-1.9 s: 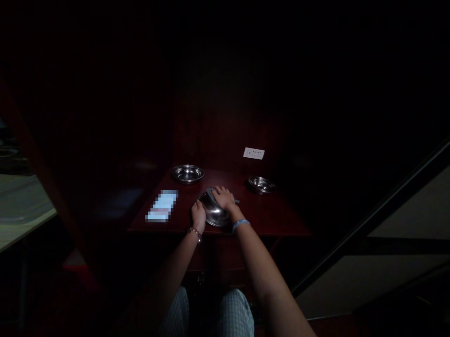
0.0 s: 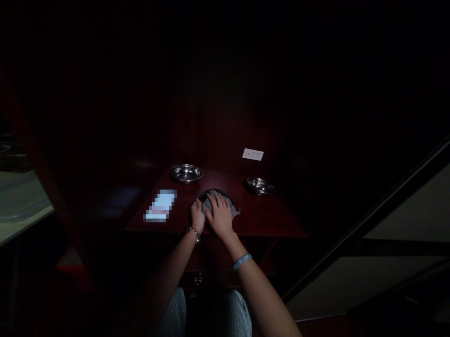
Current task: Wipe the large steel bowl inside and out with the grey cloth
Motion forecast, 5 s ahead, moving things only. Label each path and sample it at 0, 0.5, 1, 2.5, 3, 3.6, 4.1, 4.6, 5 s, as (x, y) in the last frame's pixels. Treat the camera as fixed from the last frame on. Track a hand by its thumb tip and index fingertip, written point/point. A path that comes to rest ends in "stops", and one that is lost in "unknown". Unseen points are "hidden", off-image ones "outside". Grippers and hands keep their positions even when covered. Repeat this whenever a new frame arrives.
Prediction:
grey cloth: (219, 206) (213, 201) (222, 198) (213, 201) (219, 197) (225, 202) (229, 212) (219, 209) (216, 204)
right hand: (205, 206)/(206, 194) (202, 195)/(203, 190) (217, 189)/(216, 188) (202, 200)/(200, 193) (214, 189)/(212, 189) (224, 192)/(222, 190) (228, 201)/(228, 194) (208, 207)/(209, 194) (204, 201)/(204, 191)

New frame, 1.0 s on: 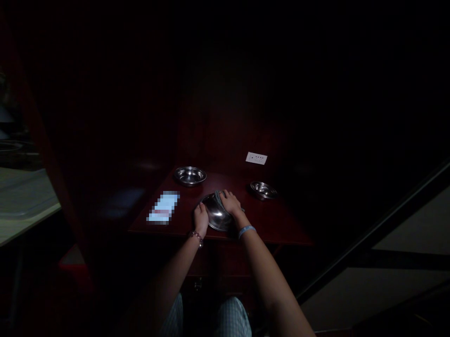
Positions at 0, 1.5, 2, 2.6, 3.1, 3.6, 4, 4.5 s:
grey cloth: (225, 201) (216, 204) (222, 200) (228, 206) (232, 216) (221, 213) (219, 207) (217, 202)
right hand: (219, 192)/(219, 191) (205, 203)/(203, 196) (217, 192)/(215, 192) (227, 195)/(224, 193) (230, 205)/(230, 198) (210, 210)/(212, 197) (206, 205)/(207, 194) (207, 194)/(208, 192)

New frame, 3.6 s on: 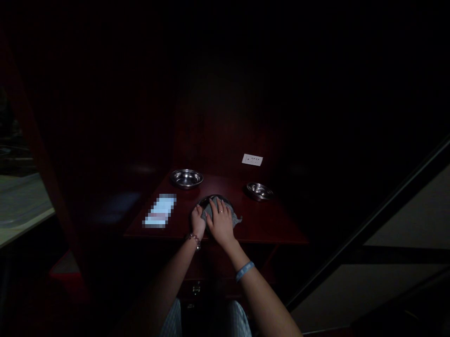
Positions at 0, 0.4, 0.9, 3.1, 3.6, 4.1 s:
grey cloth: (219, 214) (216, 209) (214, 203) (214, 207) (217, 202) (230, 212)
right hand: (208, 212)/(209, 199) (204, 207)/(204, 196) (204, 197)/(205, 194) (202, 205)/(201, 196) (208, 194)/(205, 195) (229, 198)/(226, 195)

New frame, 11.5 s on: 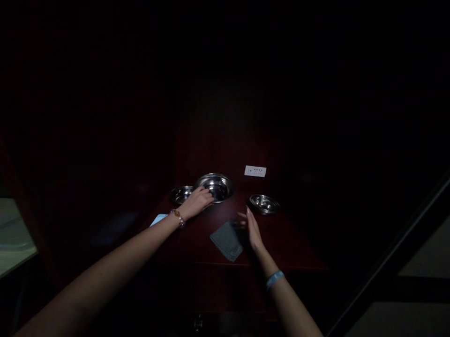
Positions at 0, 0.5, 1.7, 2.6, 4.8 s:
large steel bowl: (214, 188) (227, 218) (213, 222) (216, 224) (221, 229)
grey cloth: (228, 241) hidden (262, 246) (216, 233) (236, 221)
left hand: (214, 202)/(212, 208) (212, 241)/(204, 219) (199, 217)/(204, 213) (204, 217)/(206, 221) (204, 214)/(208, 215)
right hand: (246, 209)/(241, 209) (236, 231)/(234, 223) (264, 249)/(263, 240) (203, 248)/(201, 236) (223, 219)/(221, 218)

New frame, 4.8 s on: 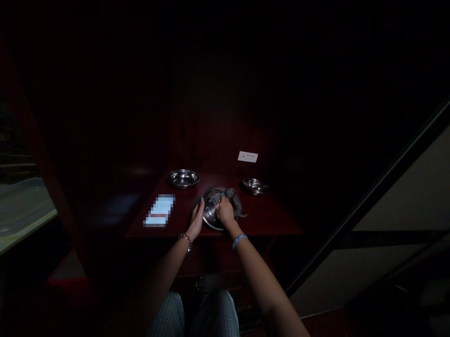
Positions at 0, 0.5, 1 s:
grey cloth: (230, 202) (221, 202) (226, 215)
right hand: (220, 200)/(217, 200) (206, 201)/(202, 203) (211, 221)/(215, 223)

